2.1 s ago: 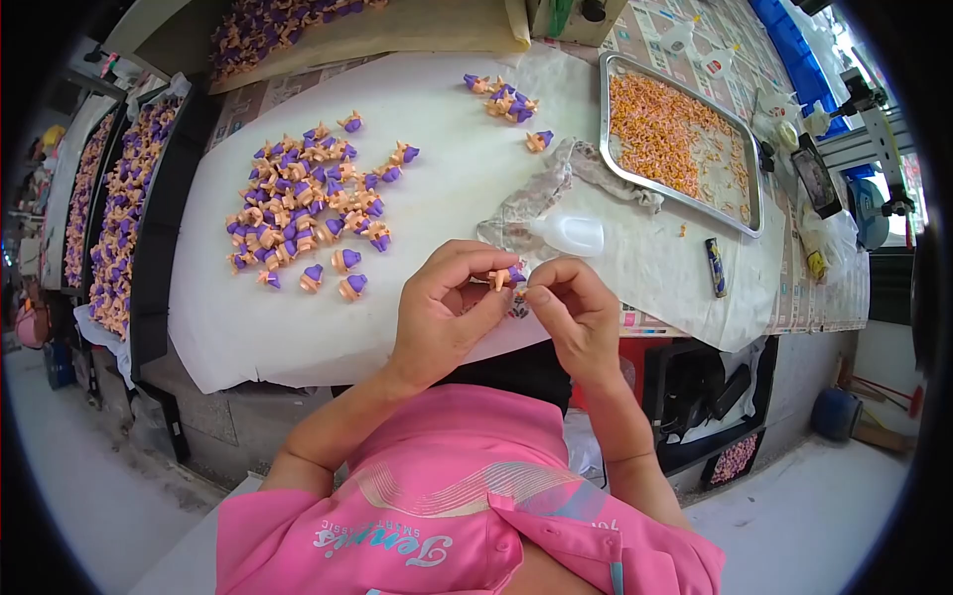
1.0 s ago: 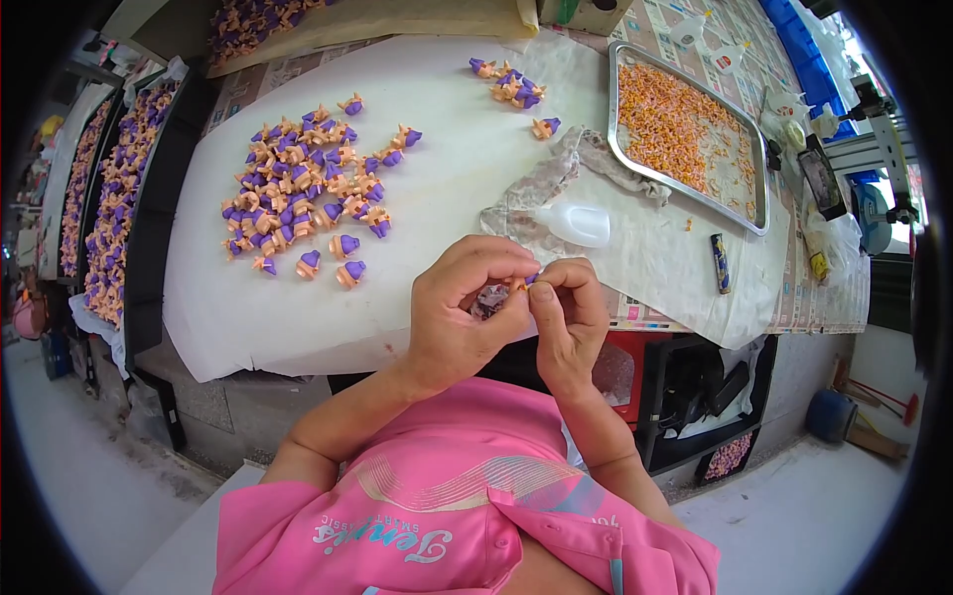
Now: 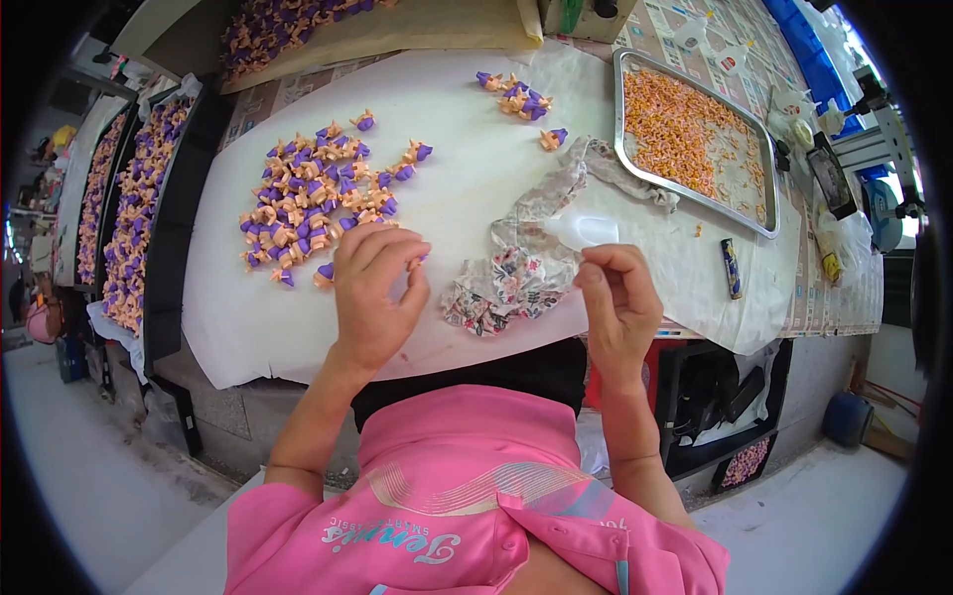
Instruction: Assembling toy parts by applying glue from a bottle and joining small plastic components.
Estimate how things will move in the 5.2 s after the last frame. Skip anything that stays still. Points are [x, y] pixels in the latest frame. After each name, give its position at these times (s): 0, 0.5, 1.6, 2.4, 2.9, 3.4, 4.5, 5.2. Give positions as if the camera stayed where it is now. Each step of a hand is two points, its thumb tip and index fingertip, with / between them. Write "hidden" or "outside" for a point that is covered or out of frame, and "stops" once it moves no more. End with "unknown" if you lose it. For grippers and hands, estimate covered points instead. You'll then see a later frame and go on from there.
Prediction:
white plastic glue bottle: [587, 232] [580, 232] [615, 297] [608, 298] [611, 297] [579, 262] [579, 252] [579, 252]
purple and peach doll body: [552, 138] [552, 138] [512, 263] [516, 265] [515, 266] [468, 262] [526, 269] [552, 287]
left hand: [412, 267]/[423, 250] [513, 187]/[530, 163] [510, 281]/[511, 259] [513, 277]/[513, 257] [517, 280]/[518, 259] [522, 265]/[521, 242] [491, 290]/[492, 265] [494, 319]/[495, 294]
right hand: [589, 266]/[589, 254] [604, 240]/[621, 207] [583, 325]/[619, 288] [578, 317]/[610, 285] [588, 315]/[617, 284] [612, 261]/[627, 244] [663, 112]/[664, 106] [578, 239]/[577, 224]

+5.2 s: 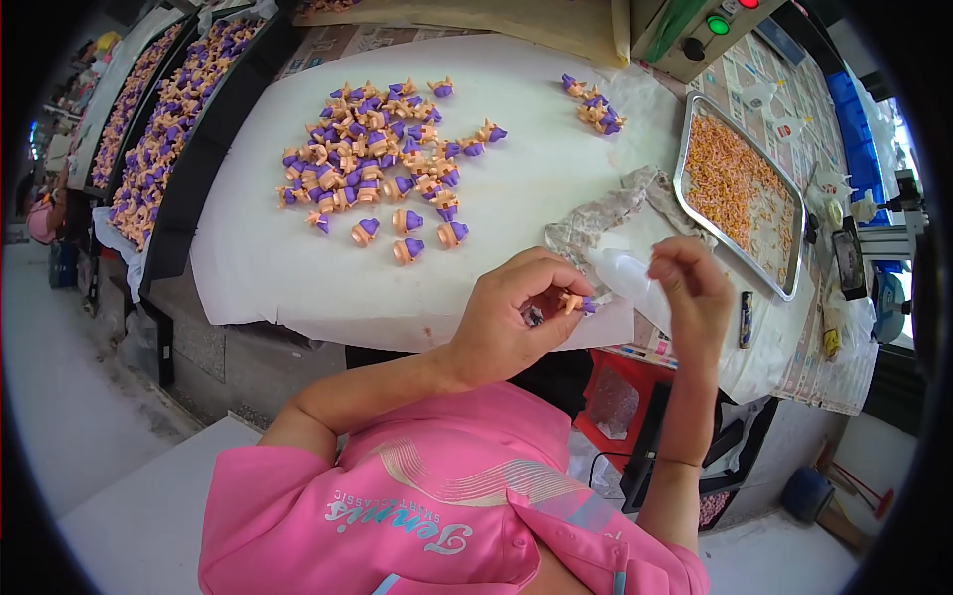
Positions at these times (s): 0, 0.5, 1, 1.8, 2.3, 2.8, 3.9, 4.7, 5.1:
purple and peach doll body: [578, 303] [586, 303] [595, 309] [602, 318] [600, 322] [598, 324] [594, 316] [601, 308] [602, 319]
tiny orange toy part: [649, 275] [601, 313] [607, 317] [609, 323] [606, 325] [604, 326] hidden hidden hidden
left hand: [574, 317]/[585, 294] [590, 310]/[601, 289] [597, 311]/[610, 297] [601, 324]/[619, 306] [596, 328]/[616, 312] [594, 330]/[613, 316] [598, 317]/[607, 306] [606, 312]/[617, 300] [598, 324]/[617, 306]
right hand: [658, 262]/[660, 249] [602, 323]/[620, 312] [609, 326]/[632, 321] [617, 326]/[638, 328] [612, 333]/[639, 336] [613, 331]/[633, 327] [617, 326]/[620, 308] [620, 326]/[626, 311] [614, 333]/[625, 315]

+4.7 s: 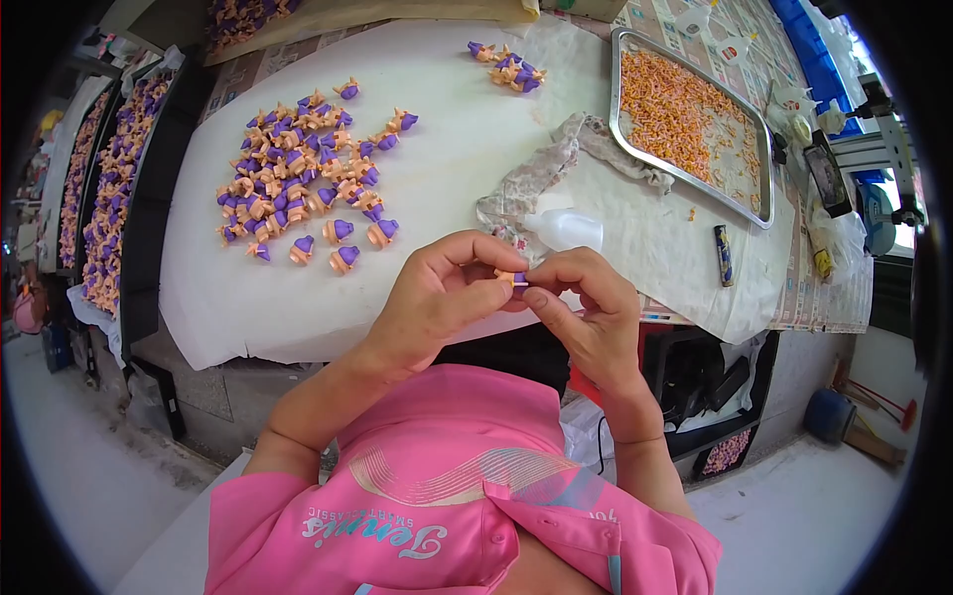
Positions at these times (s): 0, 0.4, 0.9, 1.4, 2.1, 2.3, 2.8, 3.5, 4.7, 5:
white plastic glue bottle: [567, 232] [567, 232] [567, 232] [567, 232] [567, 232] [567, 232] [578, 235] [618, 239] [653, 253] [654, 253]
purple and peach doll body: [512, 280] [514, 290] [498, 280] [492, 258] [345, 121] [348, 112] [367, 101] stops
left hand: [504, 286]/[518, 269] [498, 302]/[514, 278] [487, 296]/[499, 271] [486, 272]/[498, 246] [344, 119]/[356, 100] [344, 111]/[363, 90] [430, 16]/[450, 6] [467, 26]/[481, 21] outside/[661, 5] [639, 4]/[632, 13]
right hand: [531, 298]/[535, 279] [524, 307]/[531, 284] [509, 292]/[514, 276] [523, 279]/[525, 256] [593, 273]/[592, 258] [611, 257]/[614, 239] [593, 258]/[610, 210] [619, 249]/[643, 220] [668, 267]/[688, 243] [664, 266]/[684, 242]

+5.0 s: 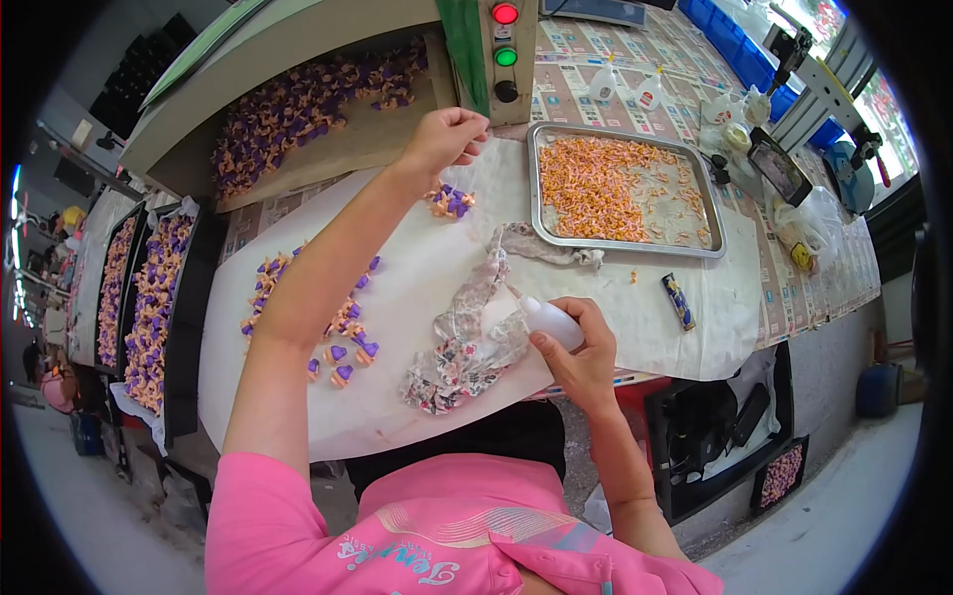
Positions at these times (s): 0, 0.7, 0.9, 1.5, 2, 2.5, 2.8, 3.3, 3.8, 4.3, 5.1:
white plastic glue bottle: [554, 324] [530, 330] [519, 345] [519, 362] [519, 358] [523, 361] [526, 359] [503, 328] [505, 316] stops
purple and peach doll body: hidden [405, 227] [416, 307] [440, 343] [440, 343] [440, 345] [441, 344] [411, 342] [423, 352] [421, 353] [445, 345]
left hand: [480, 122]/[481, 130] [377, 244]/[385, 234] [379, 314]/[386, 303] [403, 351]/[402, 337] [407, 351]/[405, 337] [407, 353]/[406, 338] [409, 351]/[408, 339] [394, 347]/[390, 333] [405, 357]/[404, 343] [397, 357]/[395, 345] [408, 354]/[412, 338]
right hand: [531, 336]/[552, 311] [488, 349]/[509, 320] [457, 367]/[484, 335] [449, 376]/[473, 350] [450, 373]/[473, 346] [450, 377]/[479, 352] [457, 373]/[482, 346] [492, 326]/[502, 311] [556, 211]/[554, 198] [552, 199]/[553, 191] [462, 333]/[462, 329]

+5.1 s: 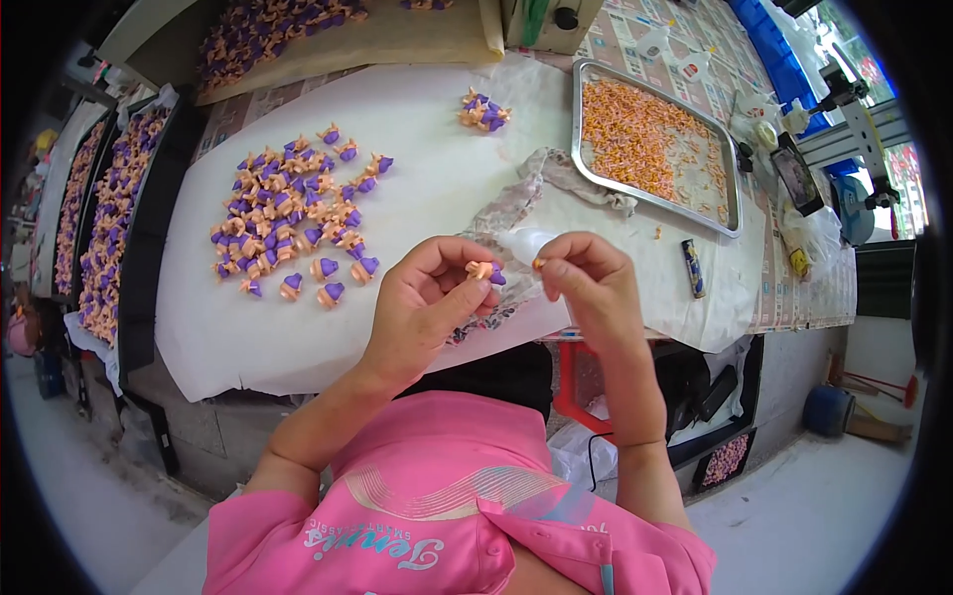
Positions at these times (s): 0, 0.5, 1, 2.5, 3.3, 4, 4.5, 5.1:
purple and peach doll body: [485, 272] [482, 284] [490, 289] [500, 305] [572, 319] [605, 432] [582, 449] [541, 447]
tiny orange toy part: [538, 263] [500, 284] [503, 293] hidden hidden hidden hidden hidden
left hand: [483, 279]/[487, 258] [480, 288]/[484, 268] [491, 295]/[495, 276] [491, 317]/[503, 297] [562, 338]/[575, 318] [590, 444]/[609, 432] [571, 465]/[588, 453] [524, 461]/[539, 453]
right hand: [549, 262]/[546, 256] [507, 290]/[507, 277] [510, 302]/[510, 288] [507, 313]/[516, 304] [575, 337]/[578, 330] [609, 445]/[609, 425] [583, 456]/[589, 444] [541, 453]/[550, 443]

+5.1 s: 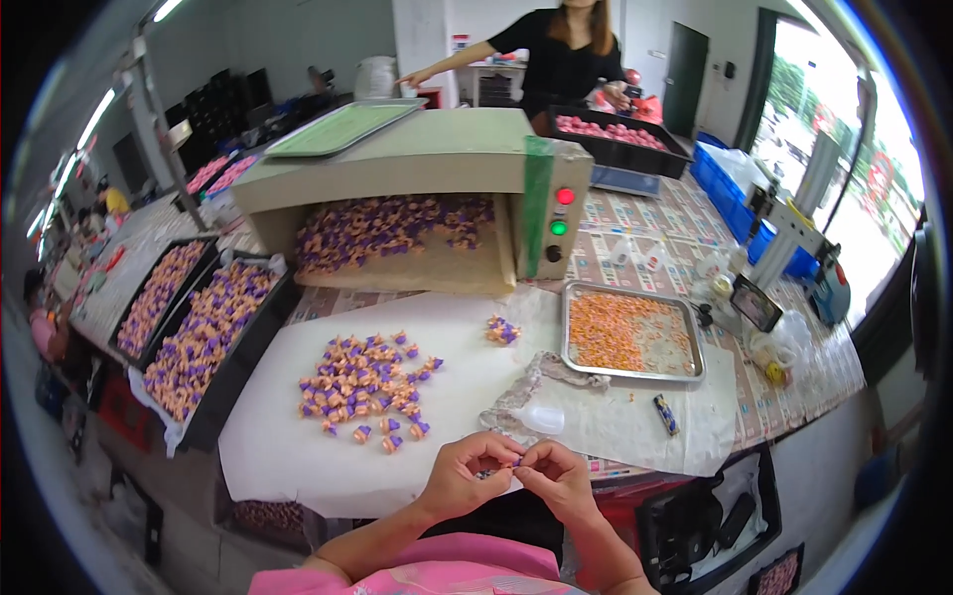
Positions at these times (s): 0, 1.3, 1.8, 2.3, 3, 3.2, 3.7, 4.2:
purple and peach doll body: [515, 464] [372, 549] [324, 549] [326, 526] [452, 472] [484, 456] [476, 416] [338, 460]
left hand: [508, 472]/[512, 460] [365, 555]/[363, 549] [320, 559]/[316, 552] [320, 534]/[318, 525] [448, 487]/[452, 471] [481, 471]/[485, 454] [475, 427]/[475, 410] [330, 472]/[330, 457]
right hand: [517, 471]/[521, 466] [380, 547]/[384, 546] [340, 548]/[344, 547] [337, 525]/[347, 523] [462, 476]/[468, 471] [492, 459]/[495, 456] [483, 420]/[488, 413] [352, 460]/[362, 454]

